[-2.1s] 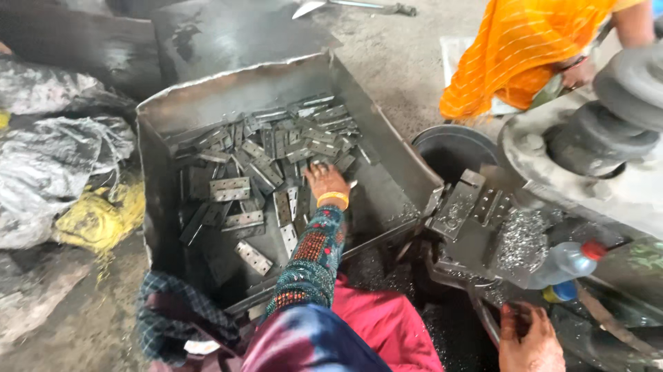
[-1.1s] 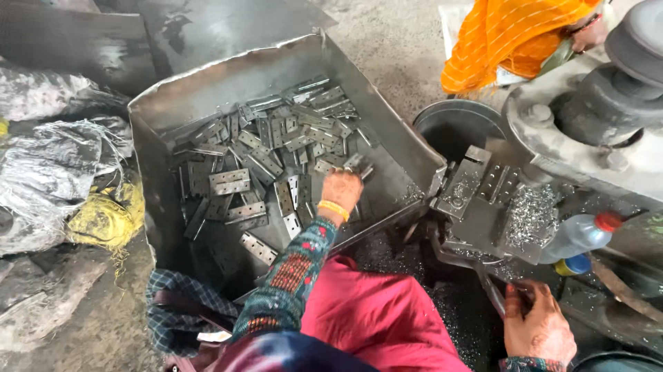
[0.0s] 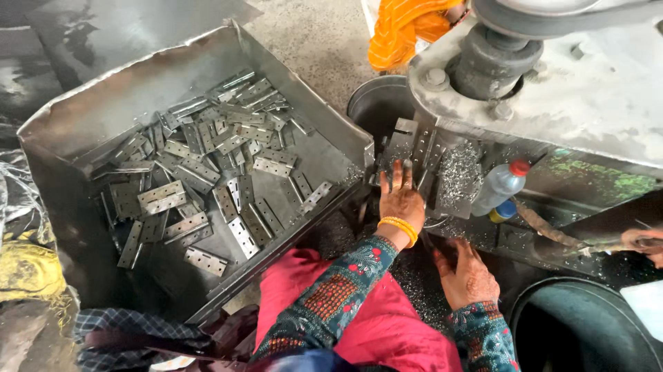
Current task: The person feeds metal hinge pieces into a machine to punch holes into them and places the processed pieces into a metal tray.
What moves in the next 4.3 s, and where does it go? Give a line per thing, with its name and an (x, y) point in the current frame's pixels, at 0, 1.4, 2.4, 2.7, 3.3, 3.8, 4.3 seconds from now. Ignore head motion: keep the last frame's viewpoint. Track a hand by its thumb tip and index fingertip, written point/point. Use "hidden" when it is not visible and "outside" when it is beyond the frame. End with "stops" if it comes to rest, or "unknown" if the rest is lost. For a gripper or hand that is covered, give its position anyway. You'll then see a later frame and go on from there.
perforated metal hinge: (421, 174) (430, 163) (436, 207) (434, 187) (423, 173) stops
bent metal machine lever: (431, 246) (431, 275) (435, 251) (438, 253) (433, 267) (434, 266) (433, 257)
left hand: (417, 201)/(411, 190) (416, 178)/(412, 170) (420, 202)/(422, 193) (429, 193)/(426, 189) (417, 192)/(410, 188) stops
right hand: (439, 252)/(455, 238) (423, 286)/(440, 288) (448, 249)/(474, 231) (452, 252)/(473, 236) (429, 286)/(446, 285) (431, 279)/(446, 276) (429, 272)/(445, 275)

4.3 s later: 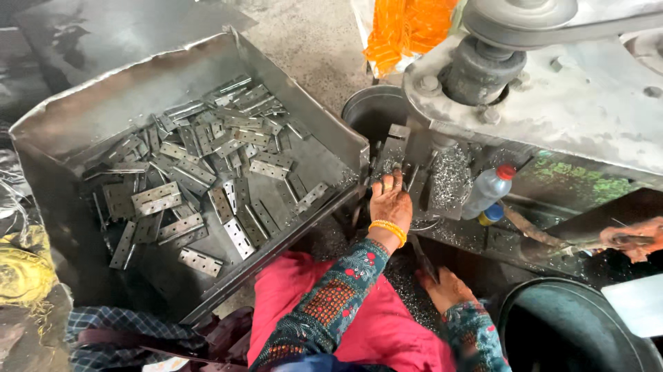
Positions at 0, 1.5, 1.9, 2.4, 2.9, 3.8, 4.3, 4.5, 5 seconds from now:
perforated metal hinge: (410, 176) (415, 154) (416, 155) (422, 152) hidden hidden hidden hidden hidden
perforated metal hinge: (312, 196) (312, 196) (312, 196) (312, 196) (324, 196) (411, 178) (418, 184) (419, 176) (409, 173)
bent metal machine lever: (423, 259) (420, 272) (428, 261) (426, 279) (430, 250) (420, 257) (421, 261) (424, 272) (422, 275)
left hand: (404, 198)/(399, 194) (407, 174)/(405, 164) (409, 175)/(411, 161) (412, 177)/(413, 167) (322, 201)/(306, 186) (405, 195)/(403, 185) (405, 205)/(402, 201) (407, 195)/(404, 192) (404, 198)/(400, 192)
right hand: (419, 274)/(435, 276) (417, 288)/(433, 287) (422, 274)/(442, 274) (420, 293)/(435, 293) (432, 260)/(441, 250) (425, 274)/(435, 264) (425, 278)/(442, 264) (420, 283)/(437, 278) (416, 287)/(432, 286)

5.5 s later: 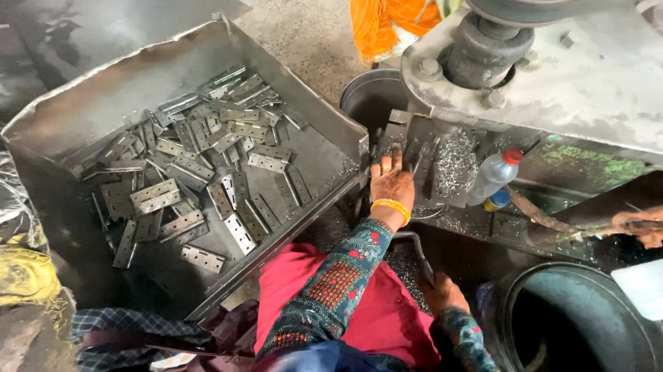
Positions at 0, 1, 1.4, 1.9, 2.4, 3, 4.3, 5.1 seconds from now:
perforated metal hinge: (414, 158) (415, 145) (408, 200) (411, 189) (414, 171) (408, 156) (407, 145) hidden
bent metal machine lever: (426, 265) (420, 257) (422, 246) (421, 242) (418, 257) (417, 264) (416, 257) (429, 249)
left hand: (402, 176)/(401, 168) (407, 166)/(406, 158) (404, 207)/(406, 193) (405, 201)/(398, 190) (409, 185)/(399, 179) (403, 179)/(398, 173) (401, 168)/(396, 163) (321, 169)/(311, 161)
right hand: (417, 279)/(434, 277) (421, 270)/(439, 263) (433, 243)/(454, 224) (428, 251)/(445, 238) (418, 272)/(435, 261) (411, 279)/(428, 279) (414, 271)/(429, 272) (440, 237)/(459, 229)

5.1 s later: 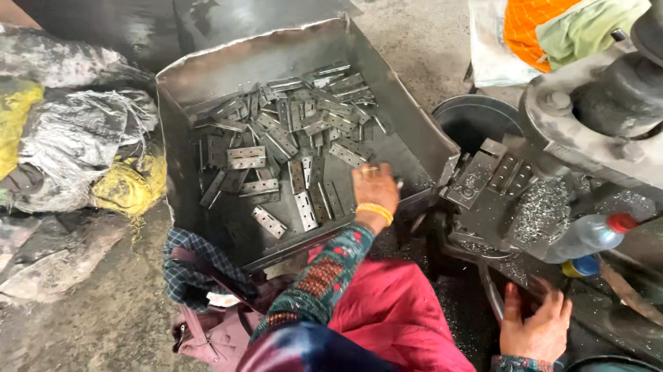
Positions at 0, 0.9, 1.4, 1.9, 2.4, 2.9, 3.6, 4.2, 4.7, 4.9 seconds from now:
perforated metal hinge: hidden (400, 196) (491, 212) (493, 203) (497, 207) (501, 199) (505, 185) (501, 193) (493, 224) (481, 232)
bent metal machine lever: (493, 298) (486, 294) (482, 284) (478, 292) (483, 296) (483, 295) (478, 308) (477, 307) (494, 306) (498, 309)
left hand: (401, 184)/(392, 175) (393, 194)/(390, 185) (476, 238)/(472, 228) (472, 219)/(468, 210) (480, 218)/(479, 202) (480, 215)/(479, 206) (486, 204)/(489, 183) (486, 209)/(489, 188) (479, 249)/(487, 237) (472, 250)/(478, 236)
right hand: (510, 289)/(535, 288) (501, 292)/(521, 285) (491, 293)/(509, 287) (467, 304)/(488, 297) (473, 309)/(493, 313) (480, 308)/(496, 309) (467, 320)/(486, 326) (478, 326)/(506, 320) (515, 307)/(549, 296) (518, 308)/(550, 300)

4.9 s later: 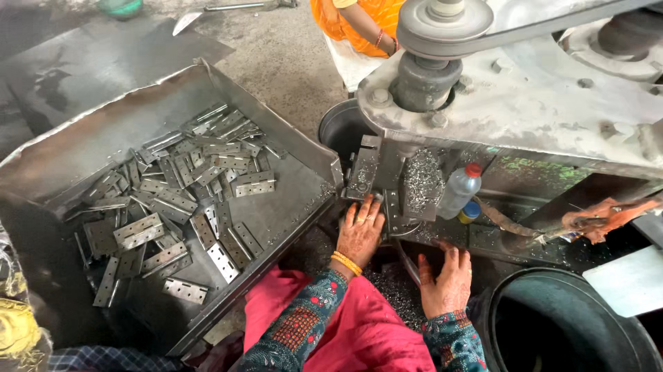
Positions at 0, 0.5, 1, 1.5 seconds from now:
perforated metal hinge: (379, 207) (396, 206) (385, 187) (387, 181)
bent metal machine lever: (409, 266) (406, 264) (405, 277) (405, 285)
left hand: (377, 225)/(378, 211) (393, 205)/(385, 194) (386, 206)/(379, 190) (378, 199)/(376, 191)
right hand: (422, 258)/(441, 242) (415, 264)/(435, 253) (405, 287)/(421, 281) (397, 289)/(416, 285)

